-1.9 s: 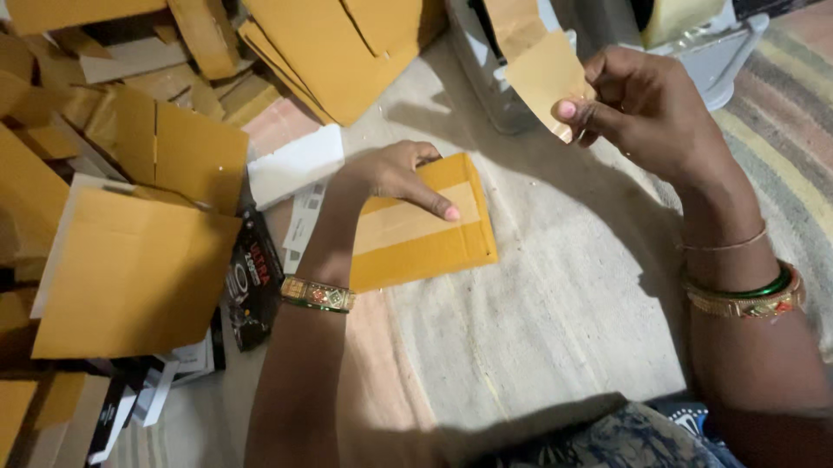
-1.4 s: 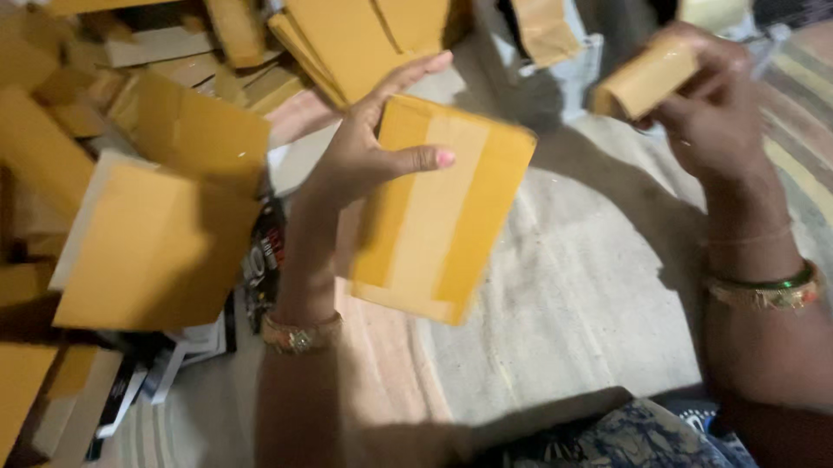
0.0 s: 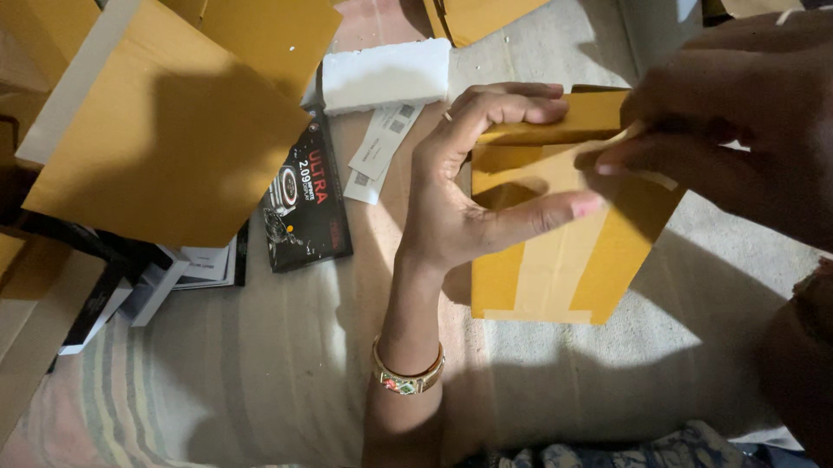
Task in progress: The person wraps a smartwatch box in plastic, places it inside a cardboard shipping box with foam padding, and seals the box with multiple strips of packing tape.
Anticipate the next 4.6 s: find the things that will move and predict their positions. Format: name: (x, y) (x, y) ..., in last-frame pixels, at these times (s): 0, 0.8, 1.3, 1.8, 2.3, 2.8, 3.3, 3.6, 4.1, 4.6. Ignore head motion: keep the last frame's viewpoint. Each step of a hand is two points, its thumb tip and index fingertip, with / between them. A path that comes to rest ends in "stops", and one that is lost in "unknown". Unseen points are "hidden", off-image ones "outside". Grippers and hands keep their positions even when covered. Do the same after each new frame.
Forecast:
yellow cardboard shipping box: (566, 208) (556, 220) (551, 216) (540, 220) (543, 217) (505, 204) (489, 176) (491, 87) (517, 144) (520, 154)
strip of brown packing tape: (560, 169) (575, 136) (575, 137) (566, 108) (558, 130) (503, 113) (459, 90) hidden hidden hidden
left hand: (582, 208)/(545, 129) (556, 175)/(531, 144) (559, 151)/(540, 135) (462, 108)/(456, 50) (503, 124)/(514, 116) (410, 102)/(452, 97) (389, 96)/(411, 89) (399, 95)/(413, 86) (468, 149)/(443, 104) (461, 138)/(440, 133)
right hand: (619, 165)/(631, 140) (569, 210)/(583, 125) (590, 168)/(592, 137) (501, 190)/(491, 129) (608, 96)/(608, 91) (586, 120)/(575, 98) (529, 207)/(534, 133) (562, 178)/(602, 62) (538, 205)/(533, 164) (590, 126)/(594, 111)

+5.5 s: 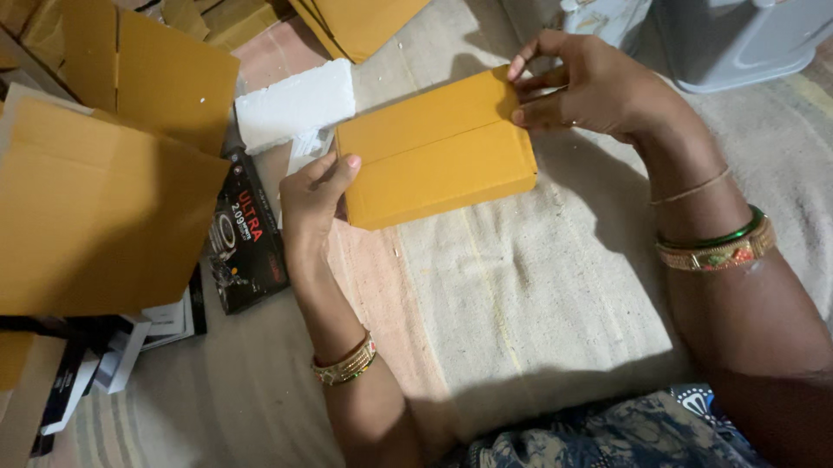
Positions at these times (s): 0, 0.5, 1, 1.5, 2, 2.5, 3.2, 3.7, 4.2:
yellow cardboard shipping box: (436, 149) (433, 151) (441, 155) (450, 153) (439, 160) (439, 160) (439, 160) (439, 160) (453, 143)
strip of brown packing tape: hidden hidden hidden hidden outside (610, 15) outside outside hidden
left hand: (352, 160)/(348, 151) (366, 187)/(363, 203) (405, 86)/(347, 35) (590, 20)/outside (560, 20)/outside (587, 35)/outside outside (437, 136)/(381, 93) (457, 182)/(386, 109)
right hand: (518, 119)/(514, 81) (493, 84)/(503, 54) (502, 96)/(507, 50) (543, 64)/(549, 52) outside (645, 67)/(637, 69) (463, 31)/(467, 48) (472, 29)/(475, 39) (475, 1)/(485, 28)

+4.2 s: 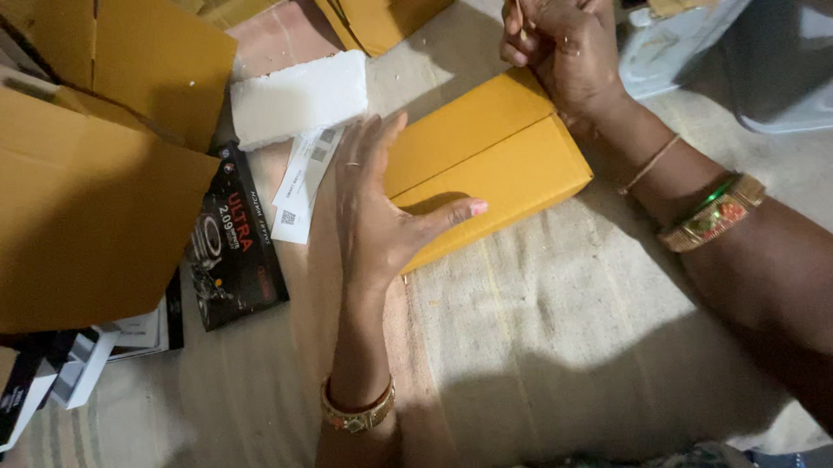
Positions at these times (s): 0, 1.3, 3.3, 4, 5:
yellow cardboard shipping box: (479, 166) (464, 179) (466, 169) (472, 170) (478, 167)
strip of brown packing tape: hidden (464, 32) (505, 139) (494, 145) (497, 136)
left hand: (480, 213)/(403, 120) (566, 219)/(498, 106) (473, 164)/(409, 88) (422, 166)/(404, 119) (405, 167)/(402, 120)
right hand: (522, 1)/(530, 36) (496, 29)/(504, 68) (557, 106)/(580, 59) (506, 182)/(532, 104) (458, 239)/(441, 175)

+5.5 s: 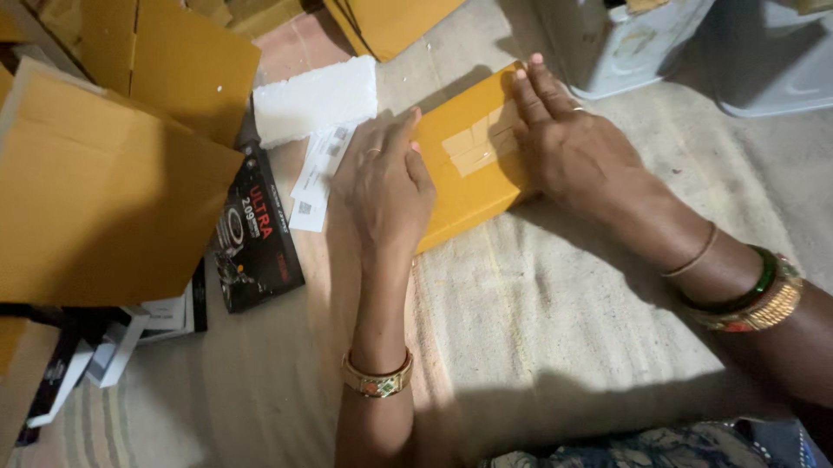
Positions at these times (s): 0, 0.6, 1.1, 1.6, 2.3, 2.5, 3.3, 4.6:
yellow cardboard shipping box: (471, 156) (465, 168) (465, 168) (465, 168) (465, 168) (465, 168) (465, 168) (452, 173)
strip of brown packing tape: hidden hidden outside (679, 47) (431, 83) (420, 133) (391, 163) (414, 170)
left hand: (412, 151)/(412, 113) (588, 17)/outside (562, 20)/outside (636, 44)/outside (347, 53)/(355, 31) (346, 131)/(375, 117) (376, 166)/(383, 177) (393, 187)/(349, 162)
right hand: (514, 161)/(523, 97) (640, 36)/(643, 33) outside (698, 78)/(708, 88) (442, 98)/(450, 107) (439, 134)/(437, 133) (439, 137)/(437, 130) (448, 169)/(462, 117)

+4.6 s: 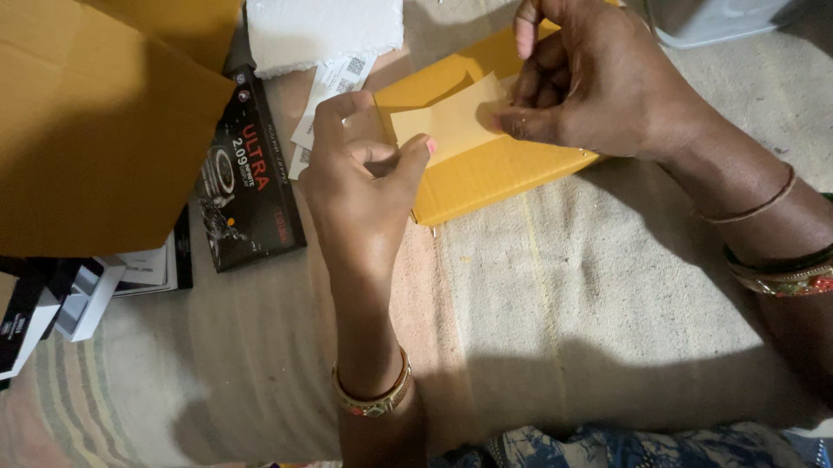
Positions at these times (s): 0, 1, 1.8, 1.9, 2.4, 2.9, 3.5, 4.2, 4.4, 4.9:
yellow cardboard shipping box: (495, 127) (500, 123) (519, 113) (518, 113) (526, 103) (522, 102) (550, 111) (550, 111) (550, 111) (513, 107)
strip of brown packing tape: (452, 120) (455, 125) (442, 132) (443, 132) (437, 138) (473, 123) (455, 124) (455, 124) (455, 124) (471, 111)
left hand: (422, 139)/(370, 101) (423, 143)/(369, 100) (421, 140)/(378, 112) (407, 148)/(363, 128) (587, 165)/(503, 72) (561, 191)/(405, 118) (697, 2)/outside outside outside (447, 121)/(363, 105)
right hand: (494, 122)/(524, 53) (505, 127)/(545, 87) (465, 200)/(489, 89) (472, 196)/(500, 82) (493, 190)/(496, 83) (609, 122)/(628, 67) outside outside/(818, 27) (799, 16)/(805, 22) outside

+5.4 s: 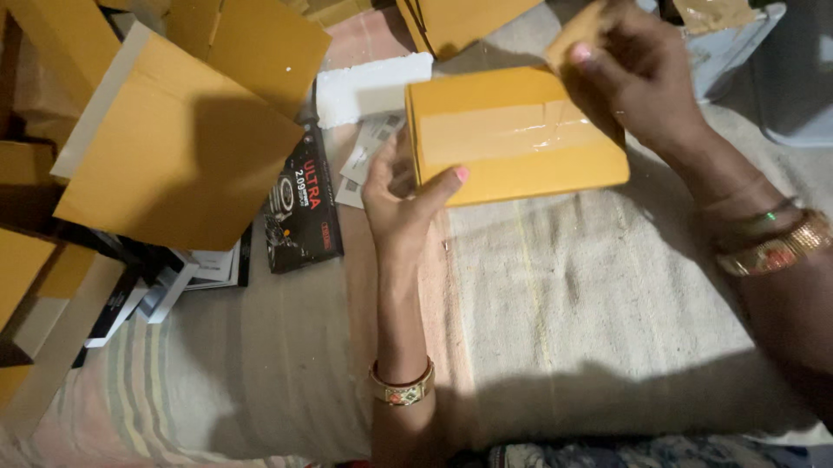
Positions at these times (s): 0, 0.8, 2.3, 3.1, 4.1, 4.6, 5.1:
yellow cardboard shipping box: (514, 137) (530, 112) (558, 101) (539, 99) (529, 103) (527, 94) (523, 90)
strip of brown packing tape: (549, 127) (553, 162) (576, 150) (559, 128) (555, 141) stops
strip of brown packing tape: (466, 134) (536, 120) (561, 122) (534, 99) (538, 104) (533, 98) (528, 92)
strip of brown packing tape: (575, 36) (568, 96) (536, 87) (498, 67) (505, 74) (489, 68) (497, 46)
left hand: (458, 165)/(416, 121) (512, 131)/(510, 49) (542, 99)/(520, 53) (509, 68)/(496, 62) (436, 88)/(411, 30) (449, 102)/(427, 43) (420, 83)/(423, 41)
right hand: (583, 54)/(582, 53) (594, 88)/(581, 58) (590, 132)/(576, 21) (527, 78)/(531, 47) (559, 37)/(541, 35) (498, 98)/(500, 70) outside

